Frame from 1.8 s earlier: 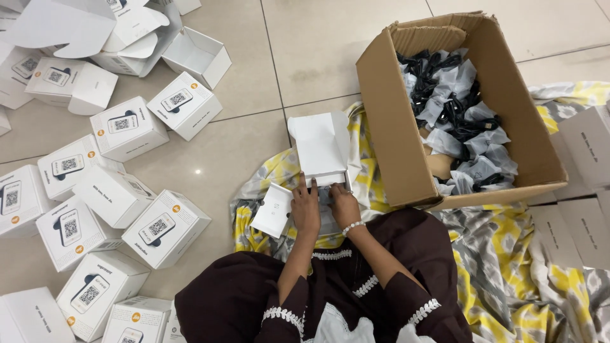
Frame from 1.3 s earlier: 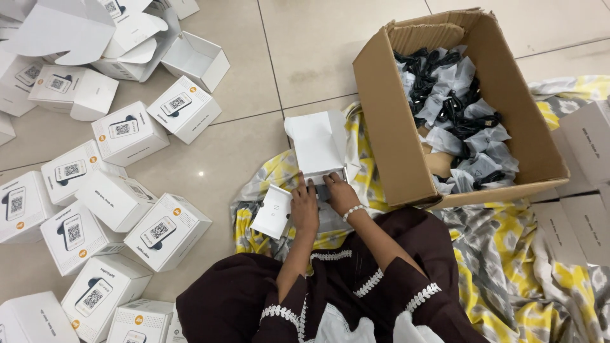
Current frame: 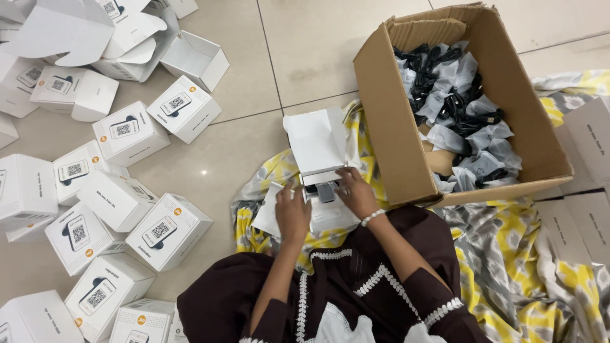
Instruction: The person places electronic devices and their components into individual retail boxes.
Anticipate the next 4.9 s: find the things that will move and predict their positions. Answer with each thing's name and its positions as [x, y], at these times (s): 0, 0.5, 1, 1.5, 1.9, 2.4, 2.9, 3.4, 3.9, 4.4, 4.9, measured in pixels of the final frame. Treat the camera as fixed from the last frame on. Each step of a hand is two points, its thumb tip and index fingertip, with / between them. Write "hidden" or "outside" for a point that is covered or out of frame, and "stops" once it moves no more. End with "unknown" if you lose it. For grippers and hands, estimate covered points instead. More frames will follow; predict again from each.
white retail box: [324, 185] [321, 186] [326, 172] [326, 172] [326, 172] [325, 173] [325, 173] [323, 175] [322, 165] [335, 191] [335, 193]
white cardboard insert: [269, 211] [271, 203] [318, 218] [336, 191] [330, 191] [330, 192] [329, 187] [324, 185] [325, 186] hidden hidden
left hand: [307, 204]/[298, 189] [279, 226]/[250, 207] [302, 250]/[290, 198] [317, 214]/[311, 171] [312, 215]/[307, 175] [311, 215]/[305, 171] [320, 210]/[304, 173] [321, 205]/[296, 173] [309, 153]/[303, 148] [318, 199]/[314, 189] [321, 195]/[304, 172]
right hand: [336, 193]/[336, 172] [345, 181]/[345, 174] [349, 230]/[330, 185] [363, 210]/[347, 167] [358, 204]/[337, 159] [357, 204]/[334, 161] [345, 208]/[336, 160] [337, 194]/[353, 155] [341, 134]/[342, 133] [347, 196]/[349, 180] [349, 199]/[348, 188]

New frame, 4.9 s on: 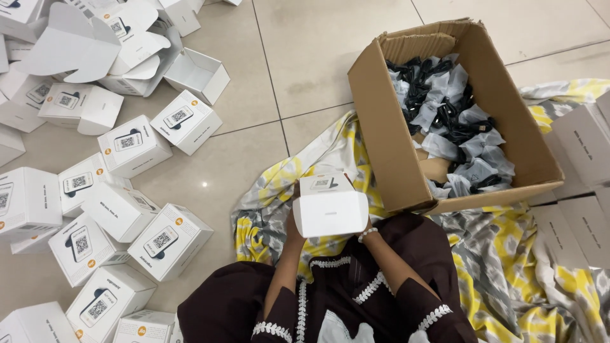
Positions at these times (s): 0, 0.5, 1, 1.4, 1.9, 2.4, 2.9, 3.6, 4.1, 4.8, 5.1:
white retail box: [329, 205] [330, 211] [326, 220] [329, 209] [322, 206] [324, 213] [327, 218] [456, 183] outside outside hidden
left hand: [315, 207]/[298, 185] [311, 251]/[283, 195] [310, 259]/[306, 222] [305, 222]/[301, 200] [297, 199]/[297, 196] [310, 219]/[290, 197] [316, 227]/[289, 211] [432, 215]/[411, 180] outside [588, 250]/[589, 231] [375, 234]/[375, 222]
right hand: [343, 210]/[342, 199] [357, 247]/[382, 192] [353, 257]/[345, 223] [358, 207]/[352, 186] [342, 189]/[346, 179] [344, 211]/[340, 190] [346, 216]/[349, 191] [492, 207]/[486, 176] outside outside [366, 201]/[364, 194]

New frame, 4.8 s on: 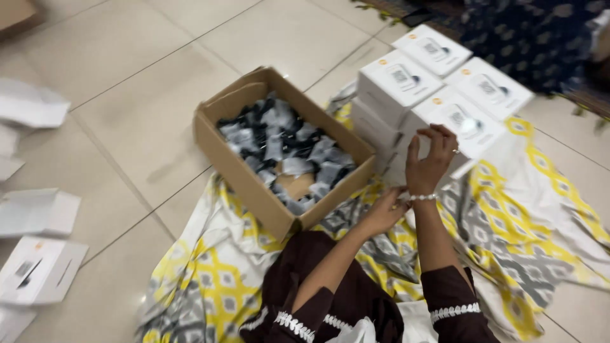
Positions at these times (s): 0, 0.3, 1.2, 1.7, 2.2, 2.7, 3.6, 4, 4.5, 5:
white retail box: outside outside outside [188, 279] [216, 296] [218, 298] [207, 286] [200, 281] stops
white cardboard insert: hidden hidden hidden hidden hidden hidden [181, 324] [181, 324] [181, 324] [202, 318]
left hand: [407, 205]/[405, 190] [263, 276]/[261, 264] outside [190, 312]/[190, 300] [243, 327]/[246, 323] [243, 329]/[248, 321] [160, 268]/[168, 262] [187, 271]/[180, 264] [230, 325]/[190, 281] [235, 325]/[203, 290]
right hand: [416, 142]/[421, 136] [235, 253]/[231, 248] [131, 315]/[136, 307] [211, 231]/[212, 231] [215, 273]/[220, 244] [239, 281]/[233, 279] [251, 275]/[248, 264] [250, 288]/[245, 274] [239, 274]/[227, 251] [240, 285]/[230, 279]

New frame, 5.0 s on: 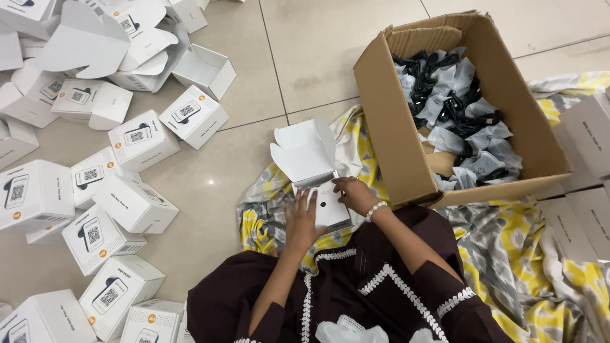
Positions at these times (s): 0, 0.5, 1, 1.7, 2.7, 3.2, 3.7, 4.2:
white cardboard insert: [326, 204] [321, 192] [272, 172] [271, 199] stops
left hand: [326, 230]/[315, 189] [324, 211]/[312, 185] [282, 198]/[256, 180] [311, 210]/[288, 190] [319, 218]/[289, 190] stops
right hand: [341, 202]/[336, 193] [365, 170]/[361, 166] [333, 218]/[334, 211] [327, 197]/[326, 196] [322, 188]/[319, 184] [326, 189]/[325, 186] [442, 135]/[443, 126] [441, 145]/[437, 126]

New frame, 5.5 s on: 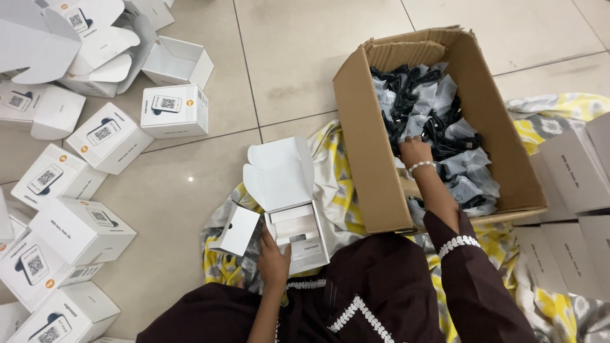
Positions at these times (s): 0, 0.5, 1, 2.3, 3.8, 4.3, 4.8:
white retail box: [291, 210] [295, 212] [288, 217] [287, 218] [283, 220] stops
coiled black USB cable: hidden [365, 177] [292, 232] [288, 239] stops
power adapter in plastic sleeve: hidden hidden hidden hidden [310, 229] [302, 235] [308, 244]
left hand: [290, 245]/[262, 225] [318, 234]/[282, 211] [287, 230]/[280, 221] [342, 227]/[332, 201] [308, 266]/[291, 243] [296, 239]/[282, 222] [308, 250]/[302, 235]
right hand: [403, 151]/[403, 150] [378, 176]/[384, 169] [309, 232]/[308, 225] [428, 174]/[421, 170] [298, 246]/[307, 242] [306, 257]/[312, 224] [310, 262]/[306, 239]

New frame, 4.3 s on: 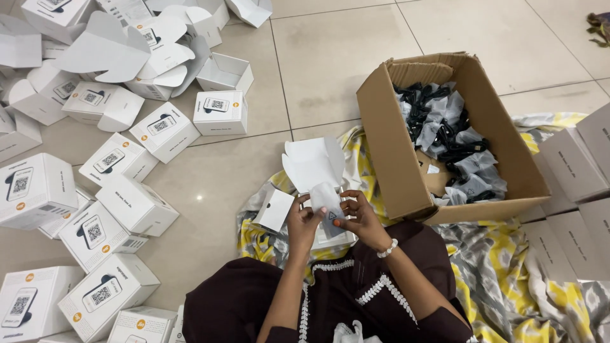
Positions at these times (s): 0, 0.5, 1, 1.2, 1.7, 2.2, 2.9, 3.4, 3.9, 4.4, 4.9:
white retail box: [316, 186] [316, 186] [319, 198] [319, 199] [316, 197] [316, 198] [314, 196] [316, 194] [316, 189] [324, 181] [324, 181]
white cardboard insert: [274, 210] [274, 210] [274, 210] [274, 210] [274, 210] [274, 210] [274, 210] [274, 210] [274, 210] [270, 211] [311, 216]
power adapter in plastic sleeve: [329, 210] [333, 220] [338, 204] [336, 215] [320, 216] [319, 218] [315, 220] [316, 216] [317, 213] [324, 211] hidden
left hand: [325, 208]/[312, 197] [334, 223]/[329, 210] [325, 223]/[305, 202] [306, 226]/[298, 201] [303, 222]/[298, 206] [303, 222]/[297, 206] [302, 223]/[297, 206] [309, 223]/[297, 207] [316, 227]/[300, 203] [269, 227]/[250, 222] [289, 244]/[269, 198]
right hand: [335, 224]/[340, 196] [337, 232]/[334, 212] [343, 209]/[350, 196] [341, 219]/[347, 216] [323, 218]/[330, 213] [324, 220]/[327, 208] [317, 230]/[321, 215] [320, 224]/[323, 219] [320, 217]/[322, 208] [273, 199]/[271, 194] [337, 218]/[329, 197]

